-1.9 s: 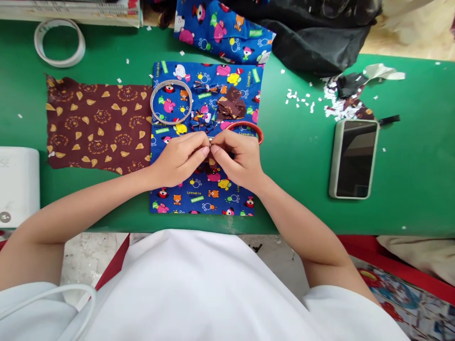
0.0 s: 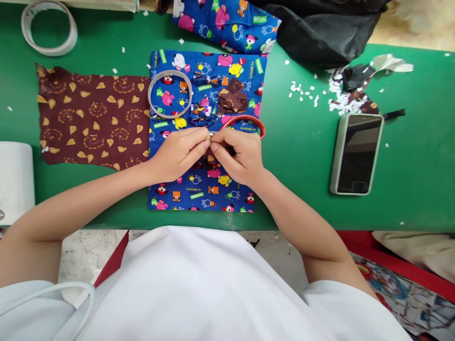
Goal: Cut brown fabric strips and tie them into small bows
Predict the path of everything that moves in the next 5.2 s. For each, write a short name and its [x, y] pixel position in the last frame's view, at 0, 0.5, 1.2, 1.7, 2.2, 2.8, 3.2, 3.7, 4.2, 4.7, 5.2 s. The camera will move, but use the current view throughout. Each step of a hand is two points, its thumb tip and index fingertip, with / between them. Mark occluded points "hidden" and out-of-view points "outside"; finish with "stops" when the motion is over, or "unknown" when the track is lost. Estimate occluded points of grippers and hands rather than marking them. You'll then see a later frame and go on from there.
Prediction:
small brown fabric strip: [211, 138] [210, 138] [209, 137] [210, 136] [209, 139] [217, 138] [210, 138] [207, 134] [210, 131] stops
tiny white tape backing scrap: hidden hidden hidden hidden [209, 134] [212, 135] [210, 132] [208, 128] [214, 125] [309, 91] hidden
left hand: [209, 142]/[200, 154] [206, 143]/[199, 153] [204, 144]/[196, 154] [207, 140]/[199, 152] [204, 138]/[199, 149] [210, 140]/[202, 150] [207, 133]/[206, 144] [203, 132]/[208, 140] [208, 133]/[202, 145] [208, 135]/[205, 138] [208, 138]/[203, 138]
right hand: [213, 145]/[213, 155] [212, 146]/[212, 155] [211, 146]/[212, 154] [210, 145]/[212, 154] [213, 143]/[214, 153] [225, 129]/[224, 142] [213, 141]/[208, 145] [213, 135]/[204, 136] [216, 131]/[207, 130] [312, 92]/[308, 83] [315, 94]/[315, 83]

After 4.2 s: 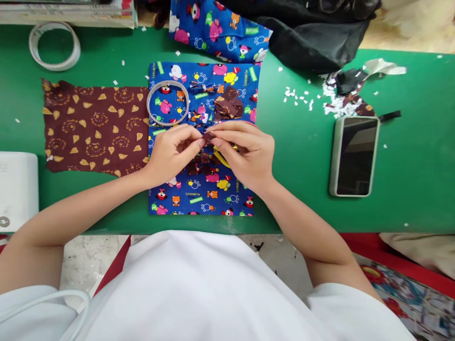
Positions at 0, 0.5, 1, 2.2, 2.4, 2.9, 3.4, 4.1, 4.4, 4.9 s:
small brown fabric strip: [207, 138] [207, 135] [208, 137] [215, 145] [215, 142] [212, 143] [212, 143] [210, 143] [210, 144] [205, 166]
tiny white tape backing scrap: [210, 133] [304, 96] hidden hidden hidden hidden hidden hidden hidden hidden
left hand: [205, 140]/[200, 151] [205, 141]/[203, 144] [205, 144]/[201, 144] [210, 154]/[214, 149] [212, 154]/[212, 152] [214, 147]/[205, 148] [213, 144]/[203, 148] [213, 144]/[203, 147] [214, 145]/[204, 149] [182, 125]/[188, 132]
right hand: [213, 138]/[203, 138] [307, 97]/[302, 88] [310, 98]/[309, 88] [213, 136]/[218, 141] [213, 137]/[217, 142] [212, 140]/[213, 143] [212, 142]/[209, 144] [208, 147]/[208, 147] [208, 146]/[212, 151] [204, 172]/[208, 173]

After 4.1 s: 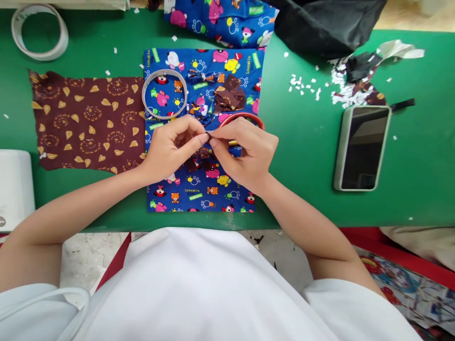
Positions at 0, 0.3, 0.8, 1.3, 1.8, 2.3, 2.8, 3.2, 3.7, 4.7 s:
scissors with red and yellow handles: [230, 135] [230, 135] [230, 135] [230, 135] [230, 135] [230, 135] [230, 135] [226, 137] [224, 140] [237, 126]
thin roll of white tape: [165, 94] [165, 94] [165, 94] [165, 94] [165, 94] [165, 94] [165, 94] [165, 96] [171, 85] [183, 91]
small brown fabric strip: [209, 137] [209, 139] [204, 162] [199, 156] [191, 158] [189, 159] [188, 158] [189, 162] [189, 162] hidden
left hand: [212, 138]/[201, 142] [213, 140]/[203, 144] [179, 118]/[186, 126] [180, 123]/[180, 124] [197, 128]/[193, 135] [194, 119]/[191, 129] [181, 117]/[182, 119] [182, 123]/[170, 119] [177, 107]/[172, 93] [189, 122]/[185, 117]
right hand: [207, 142]/[206, 142] [207, 141]/[211, 146] [203, 168]/[207, 169] [201, 156]/[199, 153] [192, 165]/[190, 159] [194, 165]/[188, 155] [193, 163]/[189, 155] [229, 140]/[226, 140] [239, 144]/[232, 137] [224, 132]/[235, 120]

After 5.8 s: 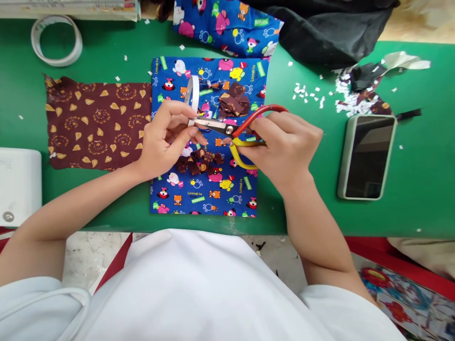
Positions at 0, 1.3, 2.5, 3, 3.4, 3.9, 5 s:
thin roll of white tape: [193, 100] [191, 100] [175, 101] stops
small brown fabric strip: hidden hidden [228, 104] [229, 108] [214, 140] [215, 140] [211, 139]
small snippet of white tape: hidden [195, 123] [210, 136] [205, 127] hidden hidden [208, 136]
left hand: [201, 131]/[197, 118] [190, 128]/[192, 123] [209, 140]/[209, 139] [204, 129]/[203, 128] [211, 146]/[209, 123] [211, 145]/[205, 126] [208, 138]/[206, 138]
right hand: [242, 128]/[247, 137] [241, 133]/[244, 139] [232, 128]/[223, 111] [244, 118]/[228, 113] [220, 141]/[216, 142] [221, 137]/[224, 137] [215, 139]/[218, 145]

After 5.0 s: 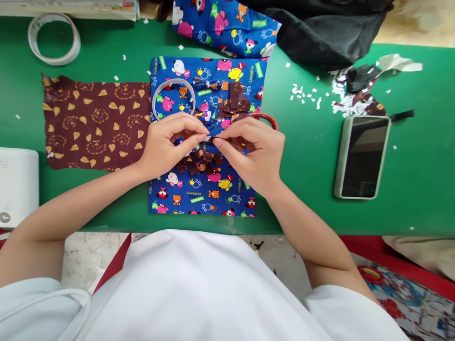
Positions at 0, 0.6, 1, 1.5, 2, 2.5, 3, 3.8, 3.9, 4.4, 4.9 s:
small brown fabric strip: [210, 139] [209, 139] [207, 136] [209, 135] [207, 133] [206, 132] [202, 137] [207, 141] [208, 145] [205, 148] [206, 148]
left hand: [207, 138]/[205, 138] [211, 139]/[201, 135] [209, 136]/[196, 132] [213, 137]/[194, 133] [213, 136]/[194, 132] [209, 132]/[191, 131] [206, 131]/[191, 131] [205, 132]/[199, 142] [207, 139]/[200, 148] [201, 149]/[201, 154] [200, 147]/[198, 152]
right hand: [214, 139]/[217, 145] [211, 135]/[215, 136] [208, 137]/[210, 132] [212, 134]/[210, 130] [209, 136]/[204, 132] [209, 137]/[204, 133] [206, 141]/[201, 140] [213, 138]/[209, 137] [211, 141]/[207, 142] [204, 151]/[206, 154] [212, 147]/[205, 152]

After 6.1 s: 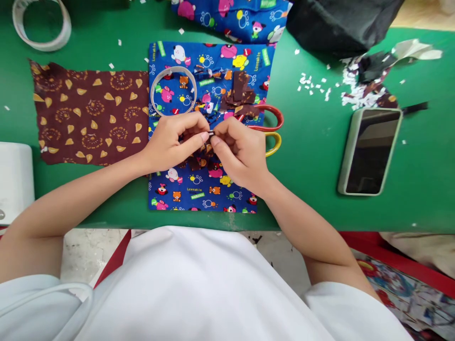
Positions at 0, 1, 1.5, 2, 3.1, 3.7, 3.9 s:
right hand: [211, 138]/[212, 148] [214, 138]/[216, 148] [214, 142]/[217, 152] [217, 142]/[219, 152] [214, 141]/[219, 151] [215, 133]/[216, 144] [218, 134]/[217, 135]

